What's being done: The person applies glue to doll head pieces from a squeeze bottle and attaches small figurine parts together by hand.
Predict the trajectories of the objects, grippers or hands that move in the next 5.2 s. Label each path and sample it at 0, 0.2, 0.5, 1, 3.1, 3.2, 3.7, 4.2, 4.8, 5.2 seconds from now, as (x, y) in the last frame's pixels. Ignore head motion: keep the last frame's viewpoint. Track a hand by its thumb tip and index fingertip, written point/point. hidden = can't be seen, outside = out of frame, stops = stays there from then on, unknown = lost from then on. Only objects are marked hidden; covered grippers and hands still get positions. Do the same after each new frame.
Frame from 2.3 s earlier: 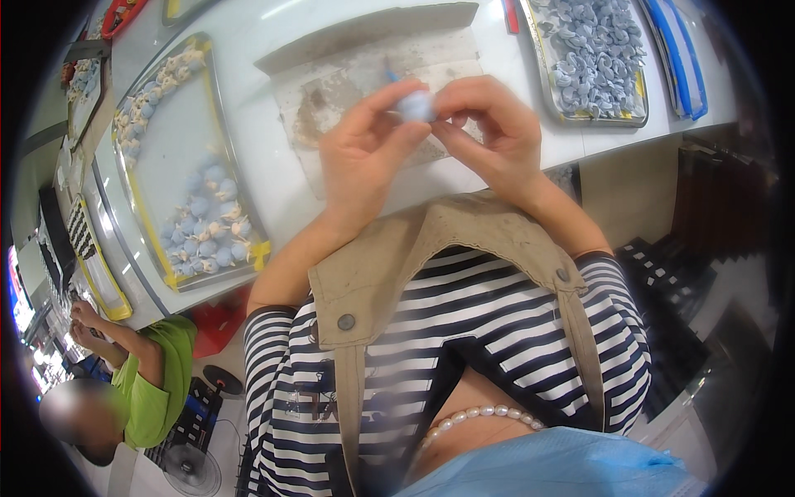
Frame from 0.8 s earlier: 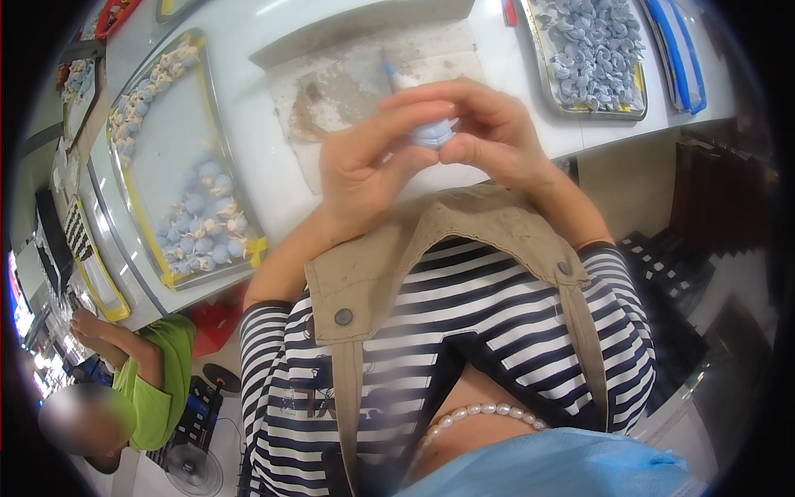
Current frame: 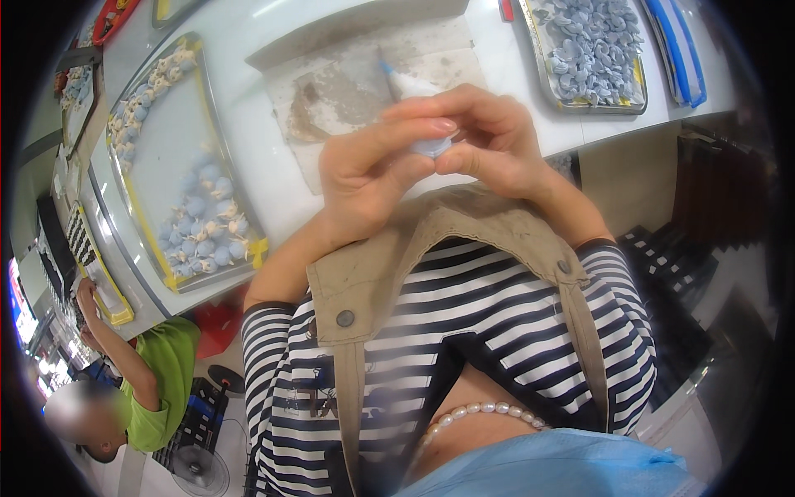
white squeeze glue bottle with blue nozzle: (416, 89) (416, 89) (416, 89) (416, 89) (493, 145) (490, 147) (500, 116) (429, 76) stops
doll head with light blue hair: (431, 144) (378, 181) (148, 219) hidden hidden hidden hidden hidden hidden hidden
doll head with light blue hair: hidden hidden hidden hidden (361, 159) (361, 160) (359, 158) (370, 179) (384, 144) (373, 149)
small light blue doll hair piece: hidden hidden hidden hidden hidden hidden hidden hidden (509, 37) (382, 156)
left hand: (429, 159)/(442, 130) (372, 199)/(383, 162) (159, 230)/(138, 207) (102, 208)/(95, 204) (368, 175)/(356, 139) (369, 175)/(357, 137) (363, 173)/(355, 136) (355, 203)/(362, 144) (394, 178)/(383, 115) (383, 176)/(380, 122)
right hand: (435, 157)/(410, 110) (383, 196)/(354, 138) (314, 239)/(278, 173) (358, 175)/(361, 117) (450, 162)/(489, 135) (453, 156)/(483, 136) (474, 116)/(506, 94) (536, 23)/(539, 12) (511, 48)/(519, 29) (405, 162)/(391, 144)

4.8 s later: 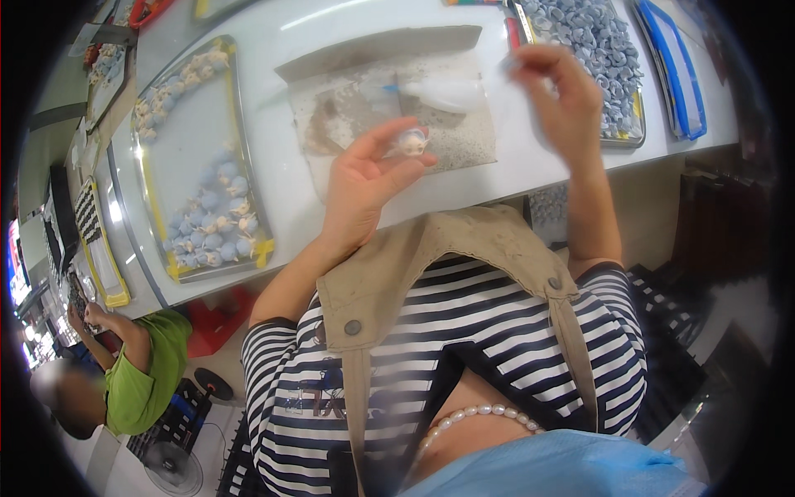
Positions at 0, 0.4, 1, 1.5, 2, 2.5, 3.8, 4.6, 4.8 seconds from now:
doll head with light blue hair: (412, 142) (405, 144) (407, 140) (413, 136) (416, 140) (423, 135) (429, 134) (431, 126) (430, 122)
small light blue doll hair piece: (511, 66) (412, 148) (412, 147) (417, 143) (422, 145) (428, 140) (432, 143) (434, 133) (433, 129)
left hand: (420, 167)/(412, 120) (411, 166)/(410, 125) (413, 160)/(409, 120) (419, 155)/(415, 118) (419, 154)/(420, 123) (427, 151)/(426, 117) (438, 156)/(430, 110) (436, 145)/(436, 105) (436, 143)/(434, 93)
right hand: (512, 74)/(518, 60) (428, 156)/(422, 139) (432, 155)/(431, 139) (434, 155)/(441, 140) (439, 153)/(442, 135) (446, 146)/(447, 130) (452, 146)/(456, 130) (448, 138)/(456, 125) (449, 135)/(456, 116)

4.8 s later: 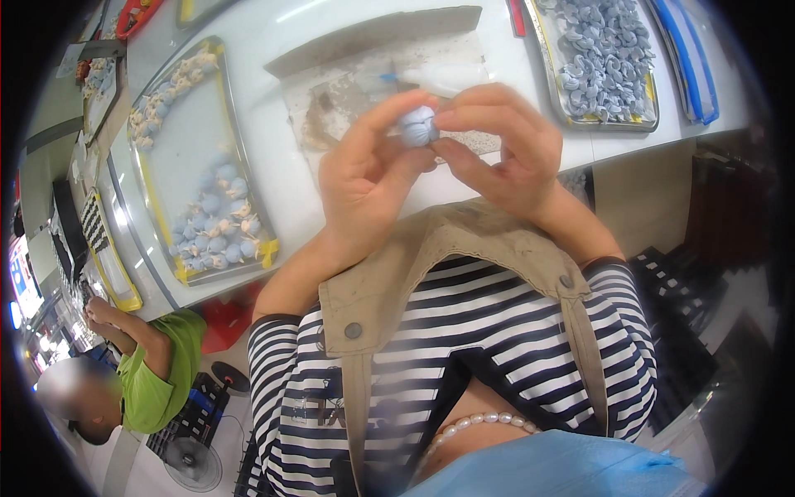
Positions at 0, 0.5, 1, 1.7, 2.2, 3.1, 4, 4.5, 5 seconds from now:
doll head with light blue hair: (417, 125) (409, 138) (408, 135) (412, 132) (415, 128) (419, 120) (430, 137) (434, 141) (445, 159)
small light blue doll hair piece: (421, 134) (417, 146) (415, 141) (415, 142) (417, 135) (422, 129) (434, 143) (441, 149) (446, 168)
left hand: (426, 150)/(419, 91) (415, 162)/(412, 108) (418, 163)/(411, 105) (427, 161)/(419, 100) (428, 149)/(424, 108) (429, 143)/(426, 91) (431, 156)/(440, 113) (424, 156)/(390, 78) (462, 206)/(422, 104)
right hand: (442, 140)/(447, 118) (430, 155)/(428, 125) (434, 145)/(427, 118) (441, 148)/(437, 124) (444, 141)/(441, 124) (443, 138)/(450, 114) (445, 153)/(450, 111) (442, 158)/(434, 112) (437, 180)/(429, 143)

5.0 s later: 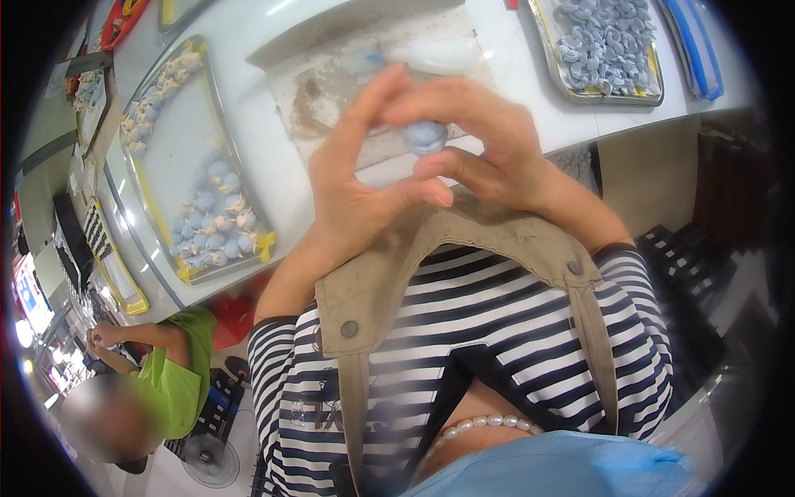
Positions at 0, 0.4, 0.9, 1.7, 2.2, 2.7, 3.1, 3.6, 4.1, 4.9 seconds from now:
doll head with light blue hair: (425, 135) (421, 137) (425, 127) (432, 127) (445, 123) (431, 105) (427, 108) (427, 109) (435, 109) (322, 144)
small light blue doll hair piece: (427, 147) (421, 144) (426, 136) (436, 136) (446, 132) (432, 118) (429, 118) (428, 120) (436, 118) (332, 139)
left hand: (450, 190)/(395, 76) (439, 176)/(418, 95) (428, 163)/(419, 76) (450, 173)/(413, 63) (456, 163)/(436, 69) (419, 132)/(393, 63) (417, 132)/(391, 66) (407, 125)/(398, 70) (404, 98)/(420, 58) (282, 147)/(322, 105)
right hand: (419, 161)/(402, 118) (417, 153)/(402, 125) (417, 151)/(410, 112) (429, 144)/(421, 108) (440, 141)/(434, 105) (441, 133)/(421, 80) (442, 129)/(417, 81) (433, 130)/(415, 85) (431, 136)/(430, 98) (390, 121)/(358, 131)

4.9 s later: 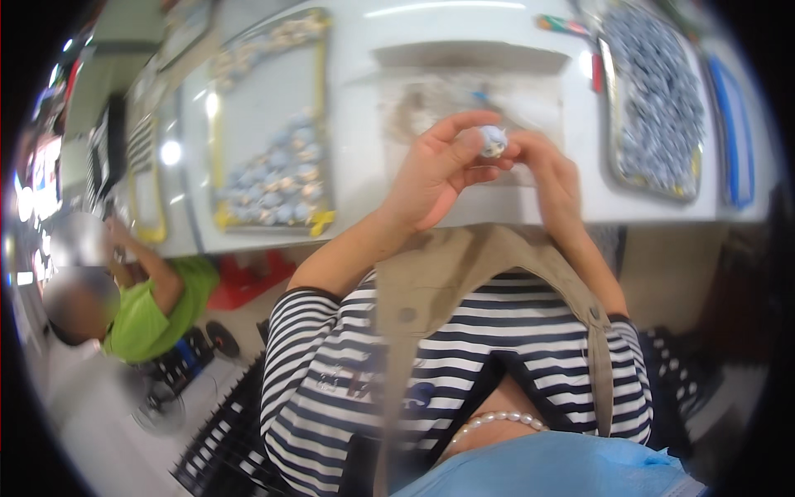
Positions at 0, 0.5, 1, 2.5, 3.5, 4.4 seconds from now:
white squeeze glue bottle with blue nozzle: (522, 117) (522, 117) (522, 117) (581, 180) (577, 177) (586, 135)
doll head with light blue hair: hidden hidden (209, 84) (487, 145) (489, 145) (510, 135)
left hand: (472, 131)/(493, 118) (225, 145)/(216, 145) (208, 93)/(207, 81) (491, 162)/(492, 132) (497, 161)/(491, 130) (507, 142)/(504, 120)
right hand: (530, 146)/(503, 144) (531, 155)/(512, 150) (550, 116)/(558, 91) (562, 172)/(590, 159) (557, 166)/(587, 157) (594, 121)/(609, 115)

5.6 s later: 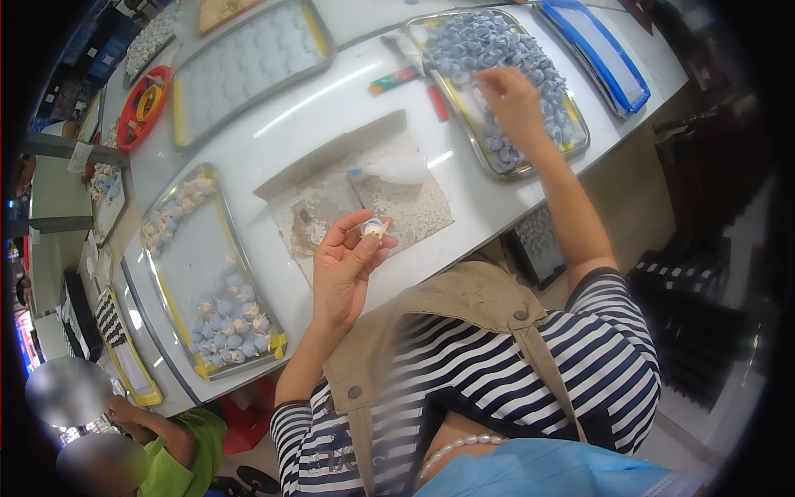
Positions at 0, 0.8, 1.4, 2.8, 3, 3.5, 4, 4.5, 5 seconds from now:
doll head with light blue hair: (373, 229) (348, 222) (349, 226) (355, 245) (361, 253) (369, 261) (385, 266) (309, 306) hidden
small light blue doll hair piece: hidden (355, 225) (354, 230) (360, 246) (365, 256) (373, 264) (388, 269) (313, 308) hidden
left hand: (373, 238)/(368, 212) (353, 238)/(341, 207) (353, 241)/(342, 213) (363, 254)/(357, 233) (367, 263)/(359, 237) (371, 271)/(372, 246) (388, 276)/(390, 254) (316, 318)/(313, 293) (170, 343)/(163, 336)
right hand: (485, 85)/(481, 74) (371, 232)/(363, 213) (369, 234)/(365, 222) (376, 248)/(372, 246) (380, 248)/(373, 231) (372, 279)/(343, 243) (387, 277)/(361, 248) (316, 318)/(290, 289) (363, 273)/(354, 262)

